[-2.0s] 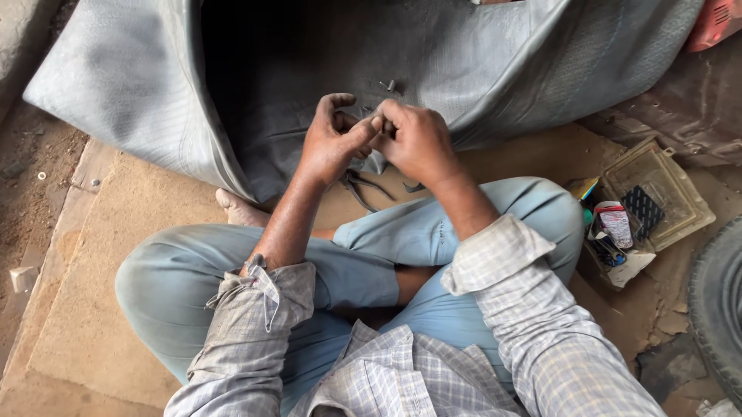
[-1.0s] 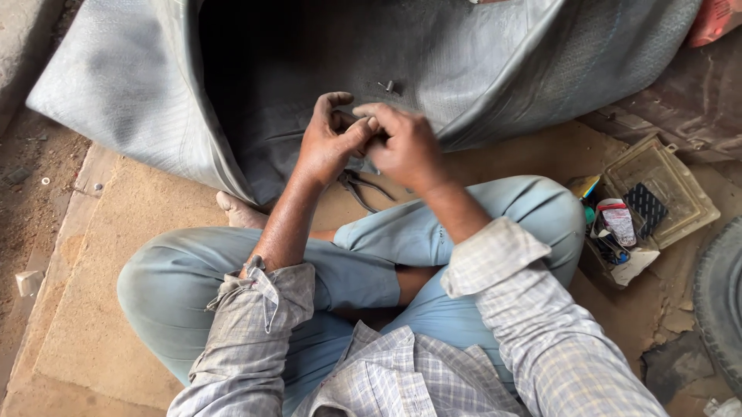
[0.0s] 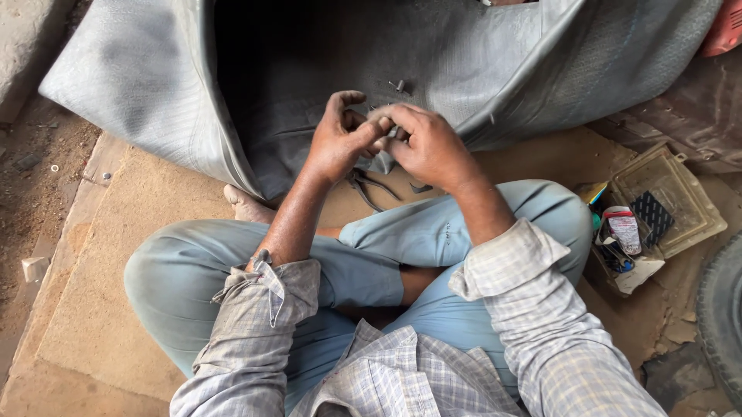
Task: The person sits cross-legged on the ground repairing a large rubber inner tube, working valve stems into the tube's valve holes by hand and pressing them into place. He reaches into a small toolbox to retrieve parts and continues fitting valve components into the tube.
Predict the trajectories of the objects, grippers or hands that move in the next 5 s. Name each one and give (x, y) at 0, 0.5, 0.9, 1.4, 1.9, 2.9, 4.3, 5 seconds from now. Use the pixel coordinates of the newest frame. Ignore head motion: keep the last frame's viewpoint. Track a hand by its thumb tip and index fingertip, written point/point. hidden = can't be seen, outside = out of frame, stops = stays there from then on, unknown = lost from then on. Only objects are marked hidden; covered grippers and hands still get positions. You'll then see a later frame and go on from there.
small cross-shaped metal valve tool: (394, 132) (392, 125) (391, 129) (389, 137) (386, 135) hidden hidden (372, 130)
left hand: (386, 121)/(361, 96) (385, 122)/(359, 96) (385, 124)/(358, 97) (384, 125)/(360, 98) (384, 123)/(358, 97) (374, 113)/(353, 95) (382, 134)/(378, 112) (380, 137)/(373, 131)
right hand: (382, 140)/(376, 119) (378, 133)/(388, 122) (378, 129)/(389, 125) (368, 147)/(366, 118) (373, 130)/(388, 131) (370, 130)/(362, 117) (367, 128)/(402, 132) (370, 140)/(373, 123)

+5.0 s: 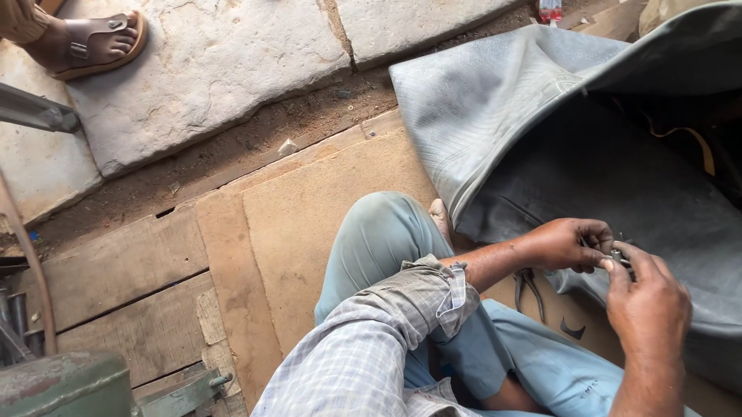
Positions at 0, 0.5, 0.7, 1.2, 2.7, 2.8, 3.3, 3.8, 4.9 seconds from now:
long metal valve stem: (596, 251) (603, 252) (606, 252) (610, 253) (613, 250) (615, 250) (612, 249) (616, 251) (608, 244)
small cross-shaped metal valve tool: (618, 257) (629, 264) (630, 260) (630, 263) (639, 265) (640, 265) (645, 266) (651, 268) hidden
left hand: (613, 266)/(606, 256) (613, 263)/(618, 252) (617, 265)/(619, 254) (627, 268)/(624, 258) (629, 269)/(622, 263) (630, 269)/(624, 262) (623, 268)/(623, 262) (625, 269)/(625, 262) (624, 264)/(626, 257)
right hand: (608, 262)/(622, 253) (614, 258)/(643, 276) (616, 260)/(633, 256) (639, 262)/(648, 270) (637, 263)/(649, 270) (643, 267)/(652, 265) (630, 258)/(641, 282) (641, 271)/(650, 257) (627, 256)/(650, 287)

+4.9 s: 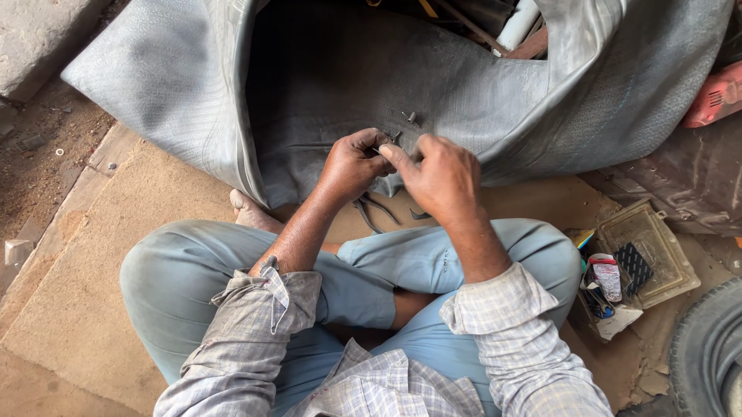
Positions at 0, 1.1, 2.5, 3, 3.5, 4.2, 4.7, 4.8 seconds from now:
long metal valve stem: (373, 151) (379, 151) (382, 150) (379, 149) (381, 147) (384, 149) (369, 155) (359, 137)
small cross-shaped metal valve tool: hidden (394, 156) (396, 148) (396, 154) (404, 141) (433, 111) (445, 142) (448, 163)
left hand: (394, 157)/(392, 150) (394, 156)/(390, 145) (395, 157)/(391, 141) (397, 154)/(393, 148) (397, 156)/(392, 147) (399, 156)/(396, 151) (364, 117)/(360, 118) (331, 81)/(330, 82)
right hand: (385, 155)/(417, 162) (396, 145)/(408, 151) (402, 145)/(411, 149) (397, 148)/(415, 148) (410, 141)/(413, 135) (450, 108)/(447, 110) (463, 121)/(458, 124) (456, 137)/(442, 136)

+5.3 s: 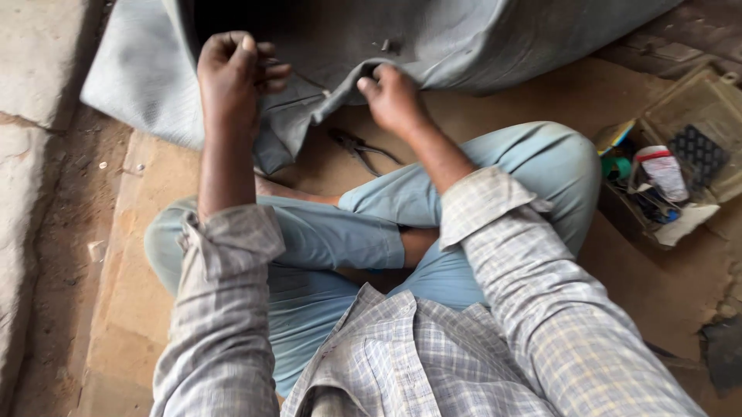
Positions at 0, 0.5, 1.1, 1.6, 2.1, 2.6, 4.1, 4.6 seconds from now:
large grey rubber inner tube: (359, 29) (354, 35) (357, 44) (359, 39) (356, 26) (335, 36) (344, 1) (344, 1)
long metal valve stem: (306, 80) (341, 152) (341, 152) (326, 87) (317, 64) (363, 136) (296, 121) (294, 124)
dark metal pliers: (362, 149) (370, 148) (380, 146) (397, 26) (415, 6) outside hidden hidden
left hand: (247, 37)/(249, 40) (326, 153)/(305, 123) (327, 165)/(316, 150) (318, 67)/(311, 80) (304, 36)/(295, 52) (365, 139)/(357, 138) (315, 128)/(309, 120) (315, 131)/(308, 121)
right hand: (359, 82)/(373, 78) (357, 175)/(374, 152) (406, 134)/(408, 139) (412, 21)/(404, 33) outside/(425, 16) outside (542, 133)/(541, 126) (578, 172)/(577, 170)

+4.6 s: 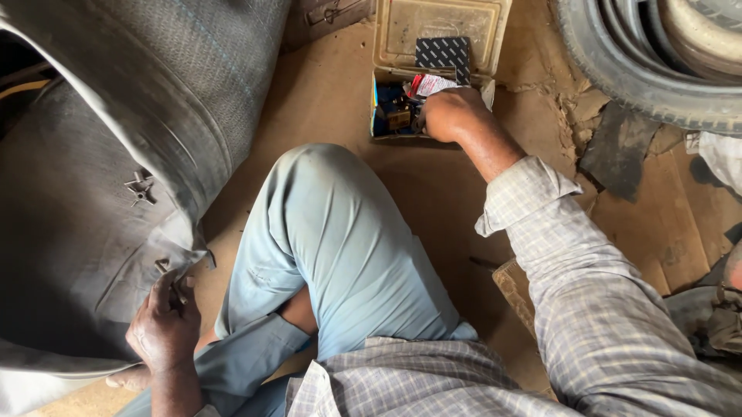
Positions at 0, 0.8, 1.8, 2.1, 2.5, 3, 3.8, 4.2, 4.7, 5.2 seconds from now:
long metal valve stem: (170, 285) (171, 281) (172, 278) (175, 276) (176, 277) (181, 278) (177, 278) (178, 275) stops
right hand: (433, 127)/(434, 122) (440, 122)/(438, 122) (431, 122)/(429, 112) (432, 112)/(422, 109) (430, 114)/(428, 116) (419, 116)/(422, 111) (426, 122)/(421, 107) (427, 139)/(422, 122) (432, 121)/(429, 110) (441, 117)/(430, 100)

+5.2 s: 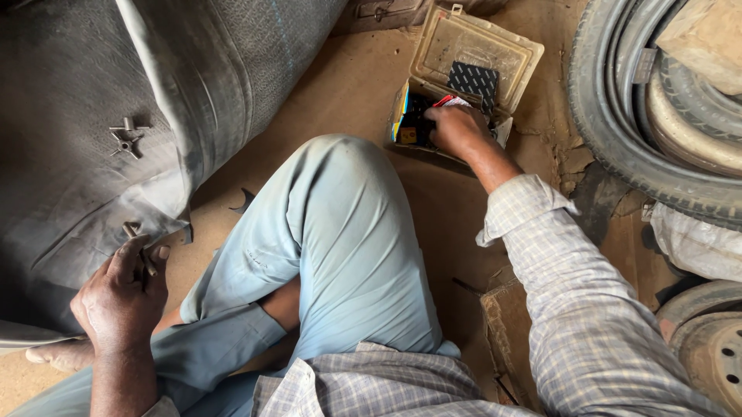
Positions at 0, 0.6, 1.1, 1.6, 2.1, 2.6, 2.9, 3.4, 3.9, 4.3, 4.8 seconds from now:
long metal valve stem: (141, 250) (138, 252) (141, 254) (97, 250) (106, 251) (122, 243) (128, 238) (132, 231) hidden hidden hidden
small cross-shaped metal valve tool: hidden hidden hidden hidden hidden hidden hidden (189, 188) (129, 190) (104, 211) (77, 229)
tiny metal valve core: hidden hidden hidden (434, 104) (293, 153) (97, 221) (108, 248) (136, 221) (114, 220) (107, 224) (108, 219)
left hand: (164, 251)/(139, 252) (160, 254)/(137, 253) (159, 250)/(141, 247) (118, 239)/(99, 235) (116, 243)/(103, 235) (133, 235)/(127, 236) (136, 234)/(132, 228) (139, 223)/(135, 219) (103, 230)/(125, 218) (103, 233)/(114, 209) (103, 230)/(116, 205)
right hand: (435, 133)/(426, 116) (432, 131)/(430, 127) (421, 134)/(427, 122) (445, 98)/(435, 91) (249, 152)/(238, 149) (108, 207)/(99, 210) (112, 236)/(104, 235) (145, 175)/(148, 169) (137, 189)/(114, 170) (108, 207)/(89, 198) (87, 220)/(67, 215)

